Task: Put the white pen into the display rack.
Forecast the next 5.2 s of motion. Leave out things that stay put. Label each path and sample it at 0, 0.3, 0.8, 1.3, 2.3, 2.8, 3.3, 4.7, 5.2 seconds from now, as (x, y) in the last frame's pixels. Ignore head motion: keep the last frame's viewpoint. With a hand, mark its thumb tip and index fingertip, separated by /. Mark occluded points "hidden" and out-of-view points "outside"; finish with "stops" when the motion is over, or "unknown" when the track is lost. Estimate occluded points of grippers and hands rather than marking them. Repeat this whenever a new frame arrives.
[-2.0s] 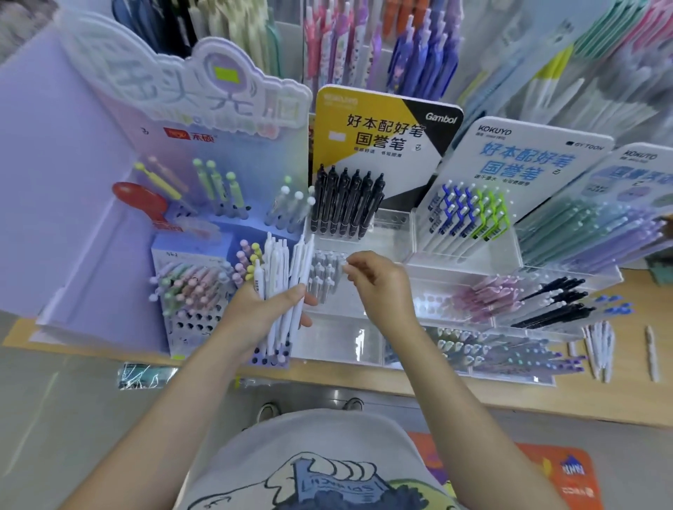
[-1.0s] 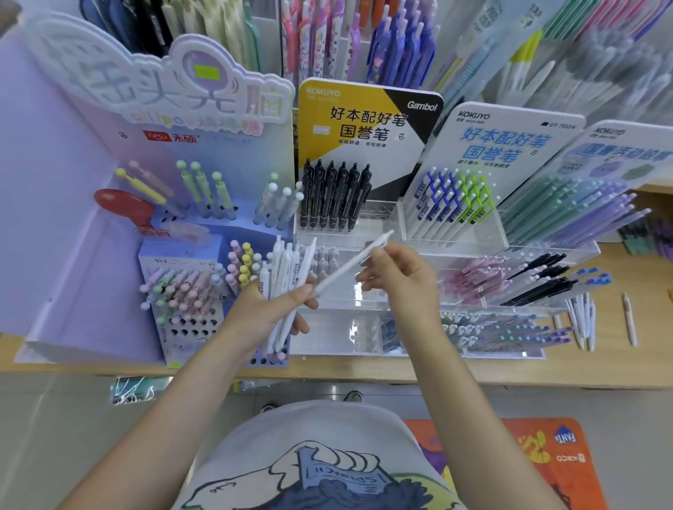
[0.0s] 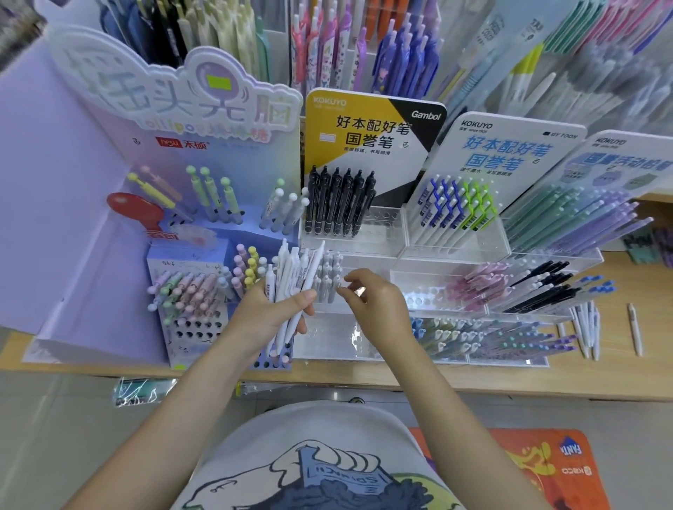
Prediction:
bunch of white pens: (291, 291) (317, 287) (319, 284) (310, 283) (310, 282) (314, 288) (303, 296) (312, 302) (306, 304)
white pen: hidden (336, 284) (352, 277) (370, 252) hidden hidden hidden hidden hidden
white pen: hidden hidden hidden hidden hidden (377, 263) (358, 270) hidden hidden
white pen: hidden hidden hidden hidden hidden hidden hidden (372, 276) (354, 280)
left hand: (312, 290)/(309, 294) (343, 301)/(334, 292) (346, 289)/(341, 283) (335, 286)/(334, 283) (331, 281)/(332, 280) (338, 281)/(340, 291) (322, 290)/(329, 287) (336, 291)/(338, 291) (326, 296)/(334, 294)
right hand: (343, 285)/(347, 279) (344, 266)/(350, 272) (366, 261)/(362, 264) (390, 246)/(391, 238) (367, 255)/(359, 251) (400, 250)/(399, 251) (371, 264)/(373, 261) (394, 264)/(383, 256) (364, 274)/(362, 260)

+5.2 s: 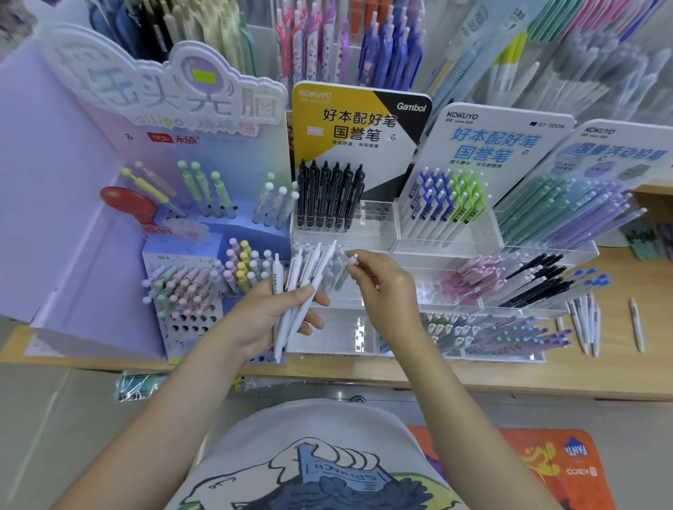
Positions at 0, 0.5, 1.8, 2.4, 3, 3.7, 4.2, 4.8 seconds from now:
bunch of white pens: (296, 295) (293, 291) (300, 282) (304, 278) (302, 284) (300, 292) (296, 293) (311, 297)
white pen: hidden hidden (367, 248) (354, 254) hidden hidden hidden hidden
white pen: hidden hidden hidden hidden (329, 268) (387, 252) (349, 268) hidden
left hand: (314, 287)/(323, 286) (309, 281)/(320, 282) (321, 267)/(332, 264) (325, 265)/(337, 263) (336, 275)/(332, 278) (319, 275)/(331, 277) (316, 280)/(322, 280) (333, 281)/(345, 286)
right hand: (354, 267)/(352, 253) (337, 278)/(344, 273) (382, 243)/(377, 229) (364, 248)/(360, 240) (355, 240)/(352, 244) (407, 241)/(407, 231) (356, 266)/(354, 251) (358, 262)/(352, 261)

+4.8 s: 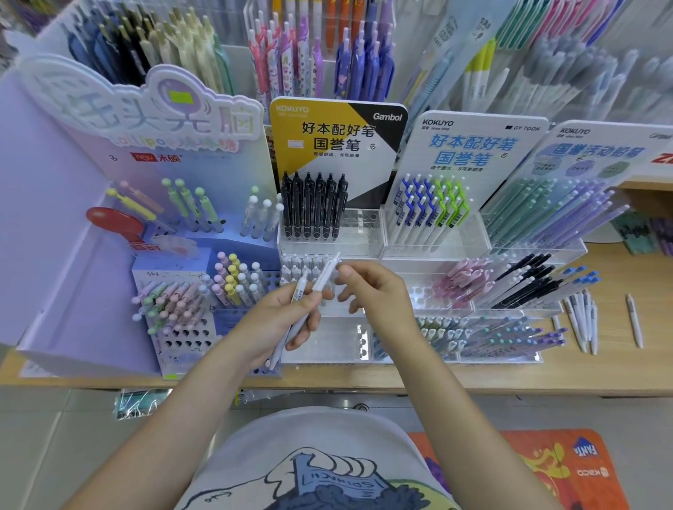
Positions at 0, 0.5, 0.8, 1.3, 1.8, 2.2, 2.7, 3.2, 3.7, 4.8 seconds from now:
white pen: (319, 286) (351, 274) (362, 269) (340, 286) hidden hidden hidden hidden hidden hidden
white pen: hidden (294, 317) (290, 318) (290, 314) (323, 271) (357, 252) (359, 255) (339, 267) (343, 266) hidden
left hand: (319, 290)/(332, 295) (322, 287)/(333, 287) (306, 284)/(320, 294) (307, 277)/(324, 285) (328, 273)/(324, 265) (345, 266)/(337, 237) (344, 293)/(323, 236) (346, 288)/(321, 239) (344, 293)/(321, 235) (648, 327)/(610, 317)
right hand: (344, 270)/(338, 269) (368, 263)/(358, 260) (379, 263)/(382, 257) (349, 281)/(349, 275) (349, 264)/(346, 264) (393, 235)/(387, 230) (368, 249)/(364, 242) (346, 269)/(344, 267) (347, 268)/(352, 274) (670, 329)/(666, 329)

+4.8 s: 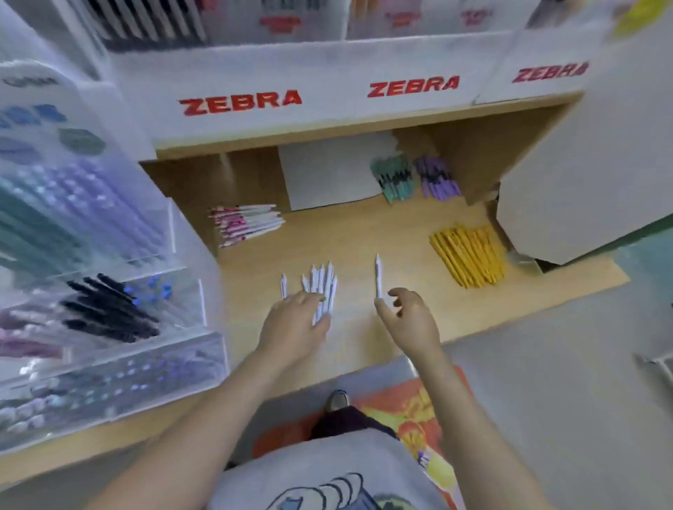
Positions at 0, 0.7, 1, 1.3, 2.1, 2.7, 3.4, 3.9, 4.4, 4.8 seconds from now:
bunch of white pens: (321, 289) (320, 298) (323, 298) (322, 297) (282, 321) outside outside outside outside outside
white pen: (379, 280) (348, 287) hidden hidden hidden hidden hidden hidden hidden hidden
left hand: (326, 311)/(320, 299) (320, 302)/(279, 294) (322, 298)/(312, 296) (325, 292)/(323, 291) (313, 335)/(303, 315) outside outside outside outside outside
right hand: (377, 298)/(389, 293) (344, 289)/(351, 278) (333, 295)/(332, 286) (327, 293)/(322, 292) (304, 297)/(303, 307) outside outside outside outside outside

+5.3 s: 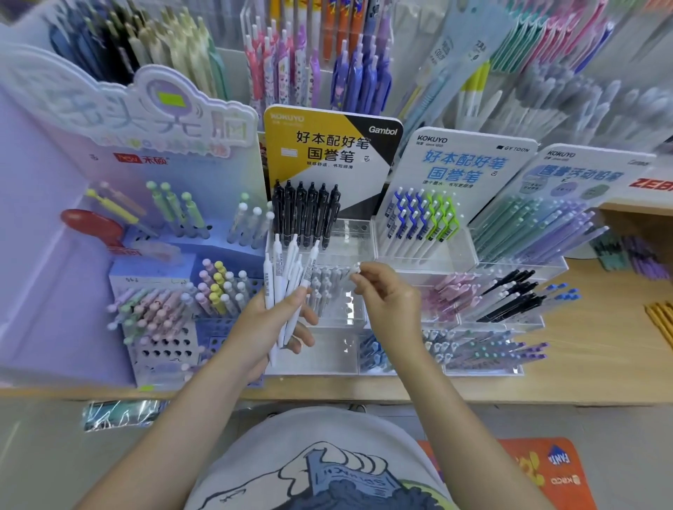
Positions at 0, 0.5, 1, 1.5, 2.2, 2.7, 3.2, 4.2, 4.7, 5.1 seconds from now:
bunch of white pens: (287, 292) (289, 291) (308, 293) (297, 292) (297, 286) (314, 285) (303, 276) (321, 287) (310, 284) (307, 289)
white pen: (345, 280) (332, 288) hidden hidden hidden hidden hidden hidden hidden hidden
white pen: hidden (313, 281) (352, 286) (347, 289) (332, 304) hidden hidden hidden hidden hidden
white pen: hidden hidden hidden hidden hidden (342, 290) (363, 273) hidden hidden hidden
white pen: hidden hidden hidden hidden hidden hidden hidden (349, 277) (370, 275) (345, 302)
white pen: hidden hidden hidden hidden hidden hidden hidden (309, 292) (300, 292) (295, 297)
left hand: (305, 286)/(309, 292) (308, 295)/(310, 296) (328, 294)/(335, 293) (312, 294)/(324, 291) (307, 287)/(320, 295) (332, 285)/(342, 296) (312, 277)/(326, 285) (338, 288)/(349, 294) (321, 283)/(335, 289) (318, 288)/(331, 297)
right hand: (355, 279)/(356, 271) (339, 288)/(341, 283) (371, 274)/(371, 270) (357, 285)/(359, 279) (338, 301)/(340, 298) (370, 264)/(370, 263) (368, 269)/(369, 263) (366, 265)/(362, 262) (383, 268)/(384, 263) (351, 298)/(352, 293)

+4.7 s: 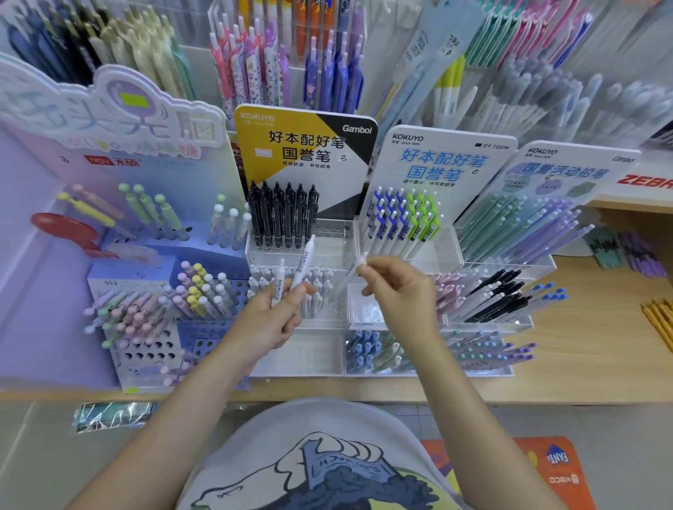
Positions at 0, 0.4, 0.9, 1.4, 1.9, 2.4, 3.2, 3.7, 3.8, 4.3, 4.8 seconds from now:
white pen: (348, 277) (326, 303) hidden hidden hidden hidden hidden hidden hidden hidden hidden
white pen: (300, 273) (299, 276) (314, 279) (383, 259) (346, 272) (329, 280) hidden hidden hidden hidden hidden
white pen: (278, 294) (272, 299) (284, 298) (307, 286) (308, 285) (310, 284) (364, 278) (357, 276) (358, 277) (365, 280) (351, 278)
left hand: (299, 285)/(314, 291) (295, 290)/(309, 299) (310, 292)/(323, 304) (317, 281)/(327, 288) (312, 281)/(318, 289) (315, 280)/(321, 287) (332, 308)/(302, 260) (333, 307)/(302, 257) (333, 307)/(301, 256) (330, 304)/(304, 252) (316, 297)/(302, 252)
right hand: (362, 269)/(362, 264) (332, 300)/(334, 294) (339, 295)/(339, 292) (410, 244)/(408, 239) (354, 266)/(355, 260) (342, 274)/(342, 266) (382, 262)/(378, 253) (367, 269)/(363, 256) (369, 269)/(370, 258) (372, 274)/(372, 265) (362, 270)/(361, 262)

